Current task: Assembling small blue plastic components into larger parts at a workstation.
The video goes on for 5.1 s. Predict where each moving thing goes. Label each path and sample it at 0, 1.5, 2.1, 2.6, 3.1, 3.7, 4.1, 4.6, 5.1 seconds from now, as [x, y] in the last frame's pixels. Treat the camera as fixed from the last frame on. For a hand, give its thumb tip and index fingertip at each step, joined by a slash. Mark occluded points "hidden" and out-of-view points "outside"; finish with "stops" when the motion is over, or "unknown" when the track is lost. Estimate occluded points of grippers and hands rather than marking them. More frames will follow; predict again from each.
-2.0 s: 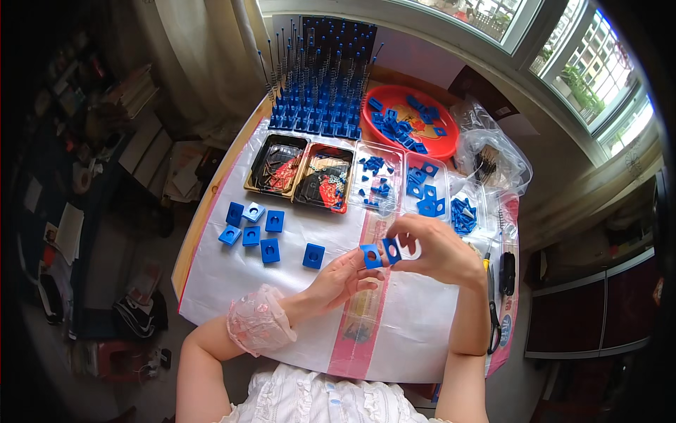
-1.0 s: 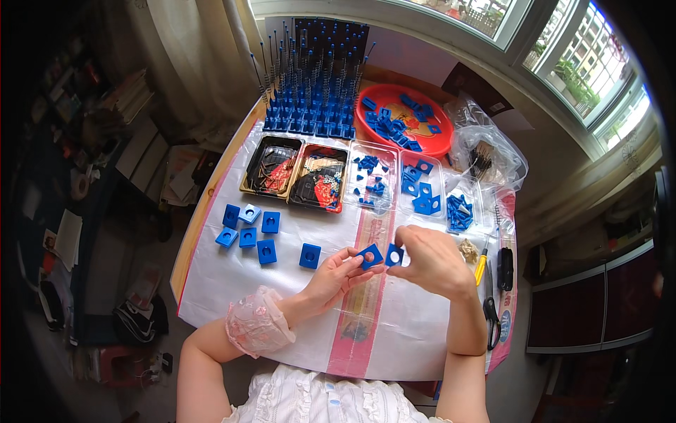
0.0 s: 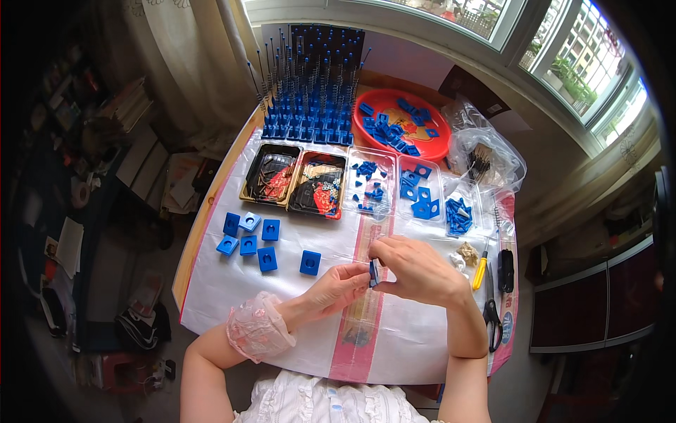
stack of blue square plates: [373, 273] [373, 280] [374, 279] [365, 265] [354, 259] [365, 257] [366, 258] [360, 254] [369, 269]
blue square plate with hole: [420, 209] [420, 209] [419, 208] [376, 227] [376, 267] [431, 270] [434, 273] [414, 258] [398, 286]
left hand: [366, 275]/[377, 270] [369, 274]/[378, 273] [369, 274]/[378, 273] [354, 255]/[370, 261] [347, 249]/[361, 254] [356, 258]/[363, 254] [360, 262]/[365, 257] [355, 257]/[361, 252] [364, 269]/[366, 267]
right hand: [379, 284]/[383, 260] [422, 214]/[422, 201] [416, 213]/[415, 201] [391, 220]/[390, 216] [378, 270]/[372, 264] [396, 268]/[392, 264] [403, 249]/[400, 244] [408, 243]/[403, 239] [390, 267]/[387, 261]

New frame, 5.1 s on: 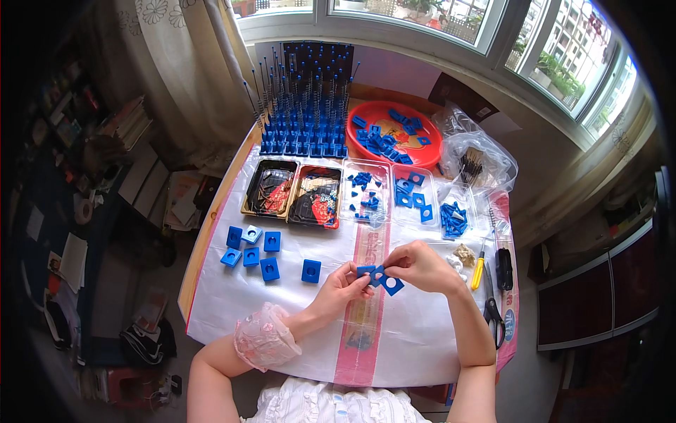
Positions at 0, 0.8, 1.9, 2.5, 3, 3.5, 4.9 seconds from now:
stack of blue square plates: [369, 275] [353, 254] [370, 275] stops
blue square plate with hole: [391, 282] [365, 264] hidden hidden hidden hidden hidden
left hand: [364, 275]/[365, 274] [345, 259]/[352, 256] [363, 269]/[376, 266] [361, 268]/[374, 268] [362, 269]/[377, 271] [365, 268]/[380, 271] [369, 272]/[377, 268]
right hand: [389, 272]/[385, 266] [370, 253]/[368, 254] [379, 266]/[375, 260] [377, 271]/[373, 262] [376, 289]/[368, 262] [428, 214]/[426, 204] [426, 199]/[418, 197]

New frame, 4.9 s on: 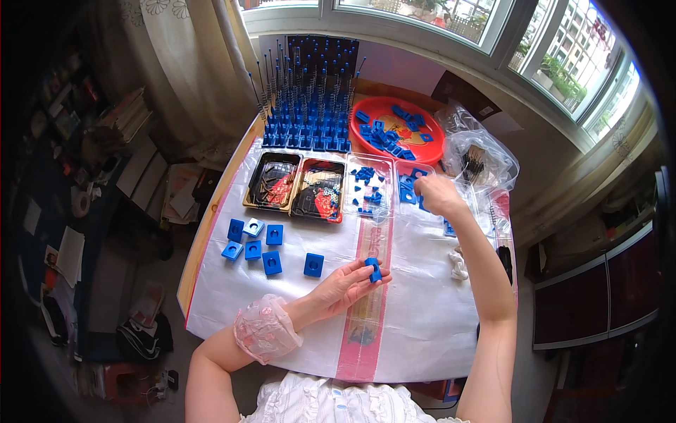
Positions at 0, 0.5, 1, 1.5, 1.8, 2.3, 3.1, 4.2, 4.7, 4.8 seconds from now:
blue square plate with hole: [423, 203] [373, 254] hidden hidden hidden hidden hidden hidden hidden hidden
blue square plate with hole: hidden [408, 183] [408, 183] [408, 183] [408, 183] [408, 185] [380, 256] hidden hidden hidden
left hand: [371, 267]/[380, 263] [364, 262]/[371, 250] [370, 269]/[380, 256] [372, 270]/[384, 260] [370, 268]/[383, 263] [373, 267]/[387, 263] [369, 266]/[379, 253] [376, 273]/[389, 270] [374, 270]/[384, 266] [374, 271]/[385, 267]
right hand: [428, 195]/[420, 193] [387, 253]/[385, 248] [385, 268]/[386, 257] [388, 266]/[390, 253] [410, 195]/[414, 179] [406, 193]/[408, 175] [391, 251]/[386, 254] [380, 291]/[372, 251] [414, 198]/[414, 187] [413, 199]/[414, 187]

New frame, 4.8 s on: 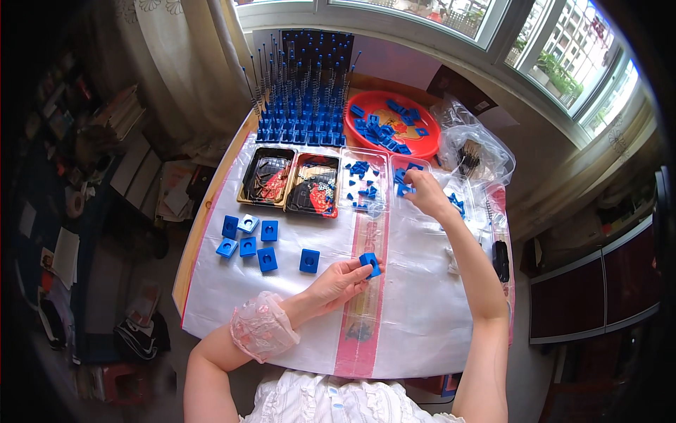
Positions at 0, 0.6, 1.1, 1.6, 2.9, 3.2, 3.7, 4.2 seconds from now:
blue square plate with hole: [402, 190] [403, 190] [385, 234] [380, 275] hidden hidden hidden hidden
blue square plate with hole: [416, 193] [416, 193] [416, 193] [416, 193] hidden [419, 196] [399, 234] [376, 268]
right hand: [407, 193]/[408, 182] [410, 191]/[407, 183] [393, 229]/[383, 223] [385, 264]/[374, 258] [419, 197]/[417, 190] [422, 185]/[418, 180] [407, 224]/[399, 215] [377, 262]/[362, 247]

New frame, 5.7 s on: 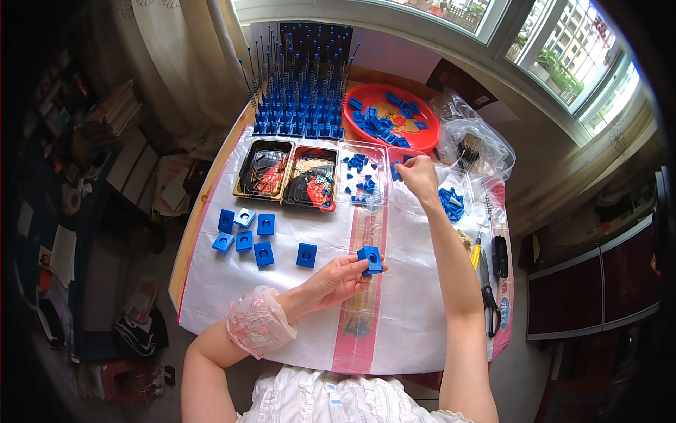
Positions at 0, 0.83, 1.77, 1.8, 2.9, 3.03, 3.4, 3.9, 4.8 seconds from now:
blue square plate with hole: hidden [418, 183] [375, 268] [374, 268] hidden hidden hidden hidden hidden
blue square plate with hole: hidden [402, 186] [402, 186] [402, 186] [402, 186] [402, 186] [401, 186] [392, 217] hidden
left hand: [365, 259]/[380, 257] [366, 262]/[380, 258] [366, 266]/[381, 264] [365, 265]/[381, 262] [369, 268]/[380, 263] [369, 267]/[380, 261] [368, 266]/[379, 262] [365, 261]/[378, 261] [364, 270]/[376, 270]
right hand: [397, 165]/[402, 172] [422, 180]/[419, 172] [373, 260]/[366, 240] [373, 260]/[366, 236] [413, 189]/[414, 180] [409, 189]/[408, 181] [407, 191]/[405, 178] [402, 229]/[393, 206] [387, 284]/[368, 268]

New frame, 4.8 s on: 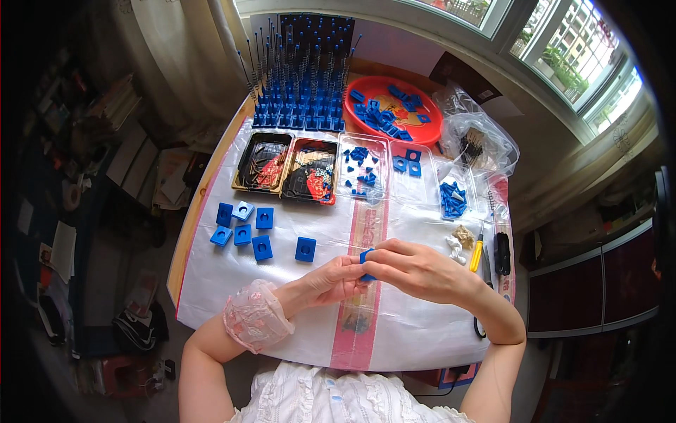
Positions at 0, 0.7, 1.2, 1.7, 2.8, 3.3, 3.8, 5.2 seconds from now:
stack of blue square plates: [367, 265] [377, 275] [376, 276] [373, 268] [423, 184] [418, 190] stops
left hand: [364, 265]/[377, 265] [375, 277]/[386, 272] [375, 276]/[385, 273] [377, 279]/[386, 277] [381, 282]/[391, 279] [379, 280]/[390, 279] stops
right hand: [388, 281]/[369, 263] [382, 287]/[375, 261] [381, 288]/[375, 264] [379, 283]/[372, 257] [426, 195]/[424, 176] [423, 200]/[421, 181] [414, 179]/[412, 176] [419, 176]/[414, 162]

